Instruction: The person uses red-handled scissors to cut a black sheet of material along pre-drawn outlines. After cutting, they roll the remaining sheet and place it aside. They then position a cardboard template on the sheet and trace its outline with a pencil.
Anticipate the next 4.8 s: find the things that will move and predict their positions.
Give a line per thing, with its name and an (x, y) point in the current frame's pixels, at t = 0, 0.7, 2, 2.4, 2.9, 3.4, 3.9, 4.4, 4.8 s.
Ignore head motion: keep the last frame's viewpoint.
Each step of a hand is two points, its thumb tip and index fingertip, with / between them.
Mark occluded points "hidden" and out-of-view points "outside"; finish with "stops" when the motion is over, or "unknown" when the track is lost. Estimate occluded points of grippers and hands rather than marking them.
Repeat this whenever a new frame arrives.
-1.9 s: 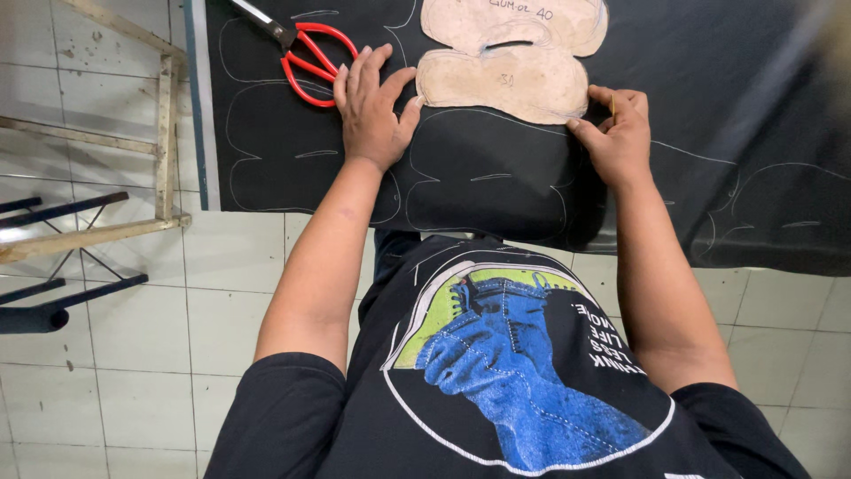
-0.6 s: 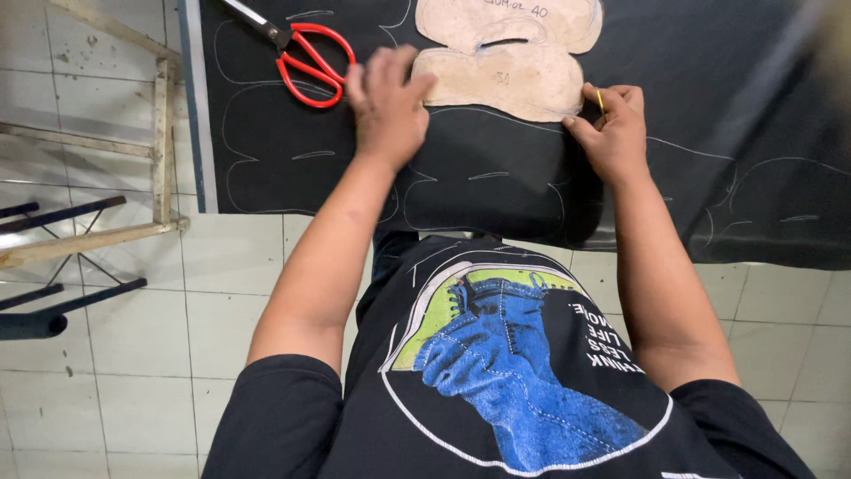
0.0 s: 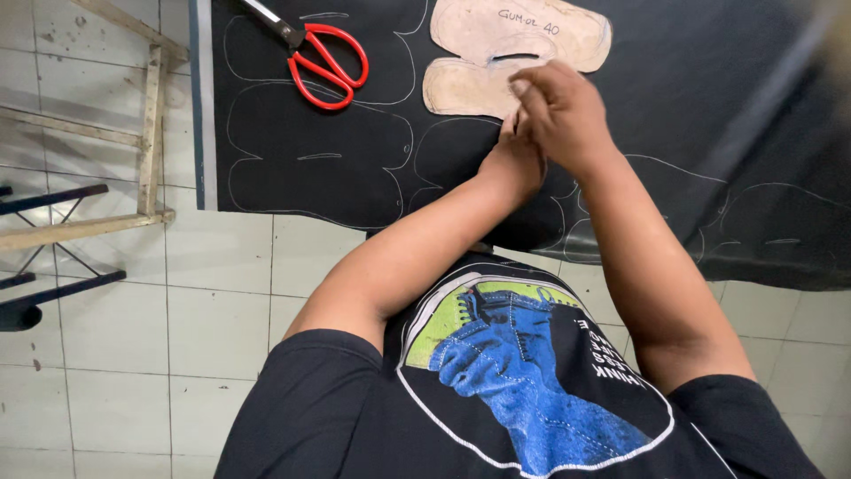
beige cardboard template: (516, 61) (522, 61) (513, 62) (508, 62) (510, 65) (523, 68) (546, 58) (537, 57) (527, 56)
thin yellow pencil: hidden hidden (570, 2) (602, 59) (592, 122) (578, 94) (563, 63) (580, 72) (593, 78)
left hand: (547, 151)/(546, 111) (548, 163)/(562, 129) (532, 149)/(535, 123) (520, 154)/(527, 123) (526, 129)/(524, 127) (550, 74)/(546, 110) (539, 145)/(554, 121) (524, 146)/(542, 124) (514, 146)/(536, 123)
right hand: (525, 90)/(524, 84) (448, 99)/(447, 93) outside (601, 56)/(605, 56) (594, 121)/(597, 120) (517, 133)/(519, 125) (574, 66)/(568, 67) (573, 41)/(575, 44) (557, 55)/(557, 55)

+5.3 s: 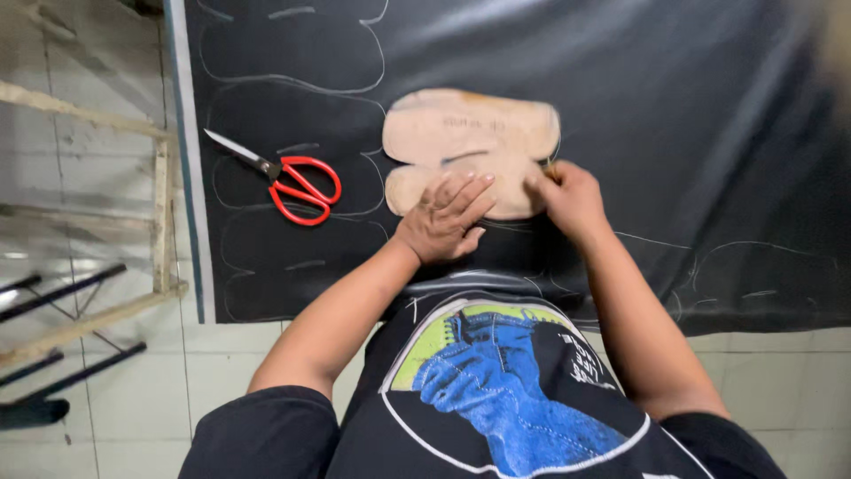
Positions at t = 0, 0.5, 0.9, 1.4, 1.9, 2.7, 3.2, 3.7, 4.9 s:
beige cardboard template: (469, 153) (481, 39) (476, 45) (472, 48) (471, 50) (470, 48) (472, 49) stops
thin yellow pencil: (551, 169) (567, 53) (570, 77) (573, 83) (572, 84) (570, 84) (569, 86) hidden hidden
left hand: (478, 230)/(491, 198) (417, 126)/(399, 88) (398, 105)/(386, 78) (395, 106)/(386, 81) (395, 106)/(385, 82) (393, 107)/(384, 82) (403, 104)/(406, 88) (508, 122)/(499, 91) (518, 144)/(526, 101)
right hand: (531, 178)/(541, 182) (540, 61)/(558, 57) (542, 92)/(558, 63) (544, 109)/(554, 76) (543, 110)/(554, 76) (542, 107)/(554, 72) (545, 110)/(557, 76) (495, 60)/(497, 58) (371, 83)/(379, 78)

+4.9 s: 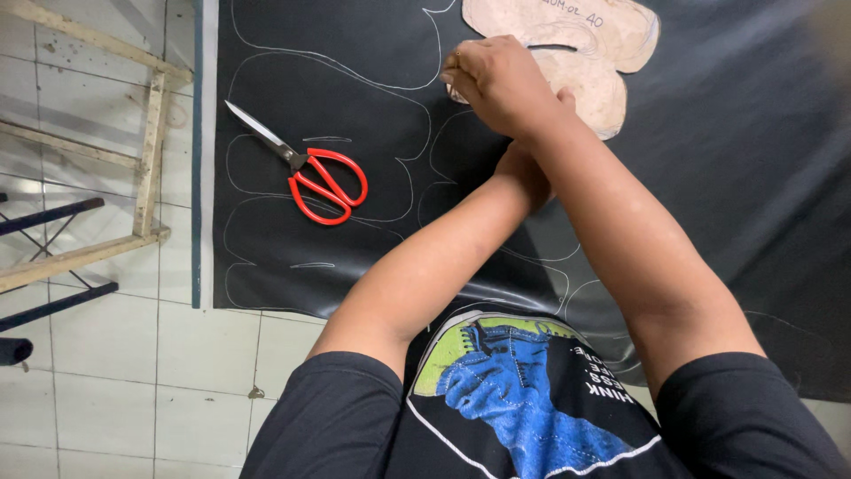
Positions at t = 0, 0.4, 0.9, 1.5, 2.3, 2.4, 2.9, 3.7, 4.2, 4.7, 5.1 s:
beige cardboard template: (552, 52) (562, 49) (551, 40) (558, 48) (564, 49) (564, 51) (564, 51) (569, 48) (565, 51) (564, 70) (699, 219)
thin yellow pencil: hidden hidden hidden (674, 6) (651, 122) (640, 136) (609, 101) (558, 43) (558, 45) (639, 119) (707, 206)
large black sheet with traced outlines: (539, 180) (539, 180) (539, 180) (539, 180) (539, 180) (539, 180) (539, 180) (539, 180) (539, 180) (539, 180) (565, 195)
left hand: (569, 162)/(588, 118) (559, 159)/(569, 125) (566, 148)/(574, 106) (569, 145)/(566, 124) (564, 135)/(567, 126) (571, 115)/(570, 113) (576, 42)/(573, 89) (562, 116)/(576, 99) (558, 120)/(572, 102) (547, 181)/(568, 135) (519, 298)/(545, 260)
right hand: (440, 71)/(450, 68) (484, 33)/(488, 30) unknown

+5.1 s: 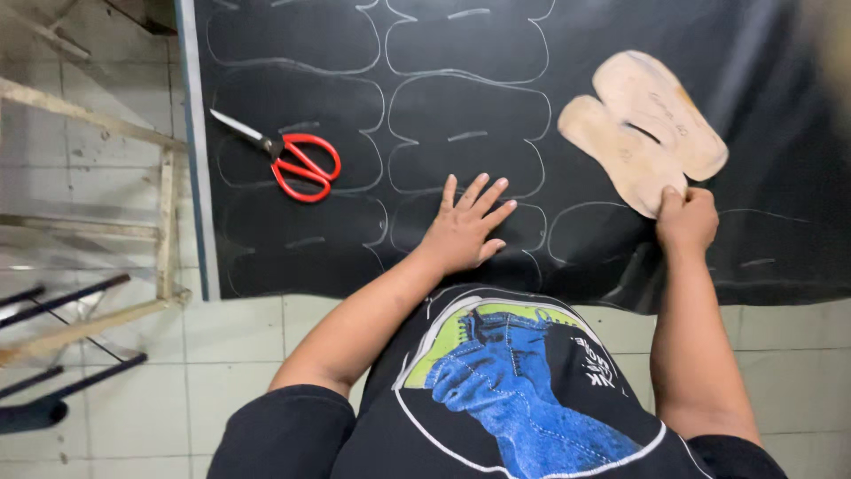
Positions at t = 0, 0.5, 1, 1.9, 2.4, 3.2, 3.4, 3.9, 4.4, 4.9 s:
beige cardboard template: (642, 133) (665, 127) (648, 128) (648, 128) (650, 131) (615, 144) stops
thin yellow pencil: (644, 119) (748, 190) outside hidden hidden (697, 184) (700, 187) (691, 188) stops
large black sheet with traced outlines: (519, 146) (550, 162) (596, 167) (613, 171) (556, 184) stops
left hand: (501, 248)/(514, 204) (509, 250)/(502, 212) (484, 249)/(463, 217) (520, 217)/(508, 188) (560, 176)/(560, 133) (534, 197)/(528, 174) (537, 194)/(531, 169) (531, 193)/(527, 169) stops
right hand: (665, 180)/(680, 185) (725, 182)/(739, 164) outside (791, 225)/(807, 215) (666, 198)/(689, 158) (663, 206)/(683, 172) stops

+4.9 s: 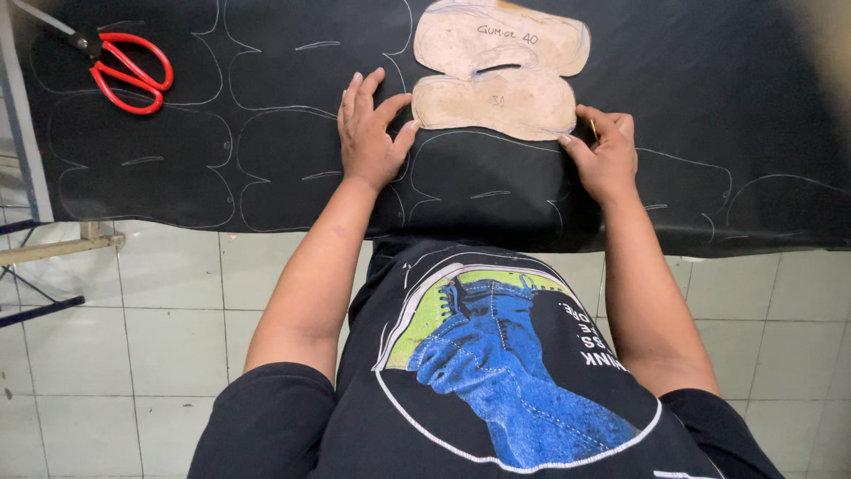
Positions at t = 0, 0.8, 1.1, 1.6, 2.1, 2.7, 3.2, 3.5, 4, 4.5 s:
thin yellow pencil: (593, 129) (592, 125) (595, 127) (583, 106) (486, 124) hidden hidden hidden (599, 22) (570, 82)
left hand: (417, 126)/(407, 101) (415, 126)/(409, 101) (417, 125)/(412, 100) (500, 147)/(499, 127) (524, 169)/(527, 140) (530, 167)/(536, 149) (514, 168)/(522, 144) (519, 152)/(526, 127) (503, 162)/(512, 137) (498, 161)/(506, 140)
right hand: (564, 141)/(581, 112) (562, 138)/(580, 109) (564, 139)/(582, 111) (559, 115)/(571, 101) (484, 114)/(486, 114) (432, 110)/(429, 107) (449, 61)/(452, 61) outside (608, 10)/(607, 11) (579, 77)/(578, 76)

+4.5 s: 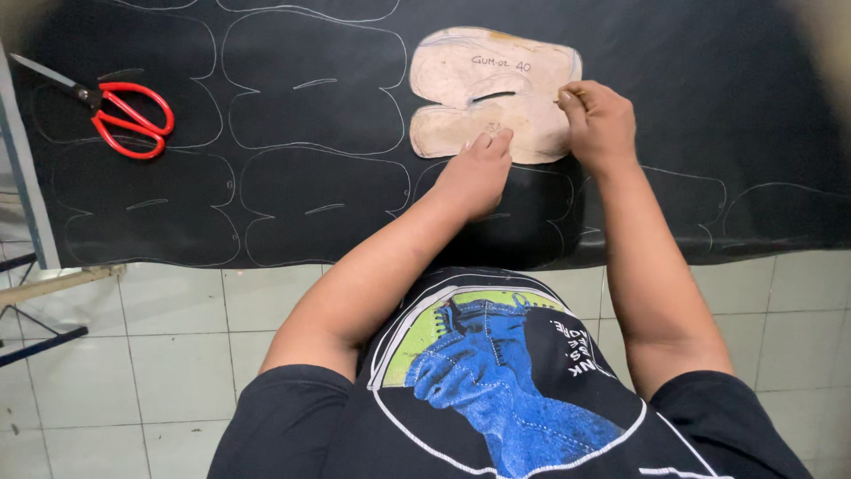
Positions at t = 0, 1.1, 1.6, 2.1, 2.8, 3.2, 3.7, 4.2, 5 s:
beige cardboard template: (495, 96) (500, 97) (494, 102) (463, 128) (453, 131) (478, 17) (461, 13) stops
thin yellow pencil: (558, 101) (550, 110) (482, 107) (512, 129) (548, 155) (565, 54) (557, 58) stops
left hand: (494, 179)/(500, 158) (501, 156)/(508, 149) (494, 173)/(494, 161) (462, 196)/(466, 182) (454, 196)/(457, 176) (408, 92)/(398, 62) (388, 76)/(377, 51) stops
right hand: (567, 96)/(566, 94) (545, 111)/(540, 111) (497, 96)/(492, 97) (485, 115)/(487, 112) (522, 161)/(528, 161) (534, 60)/(536, 62) (525, 65)/(542, 39) (521, 79)/(537, 40) (522, 80)/(537, 42)

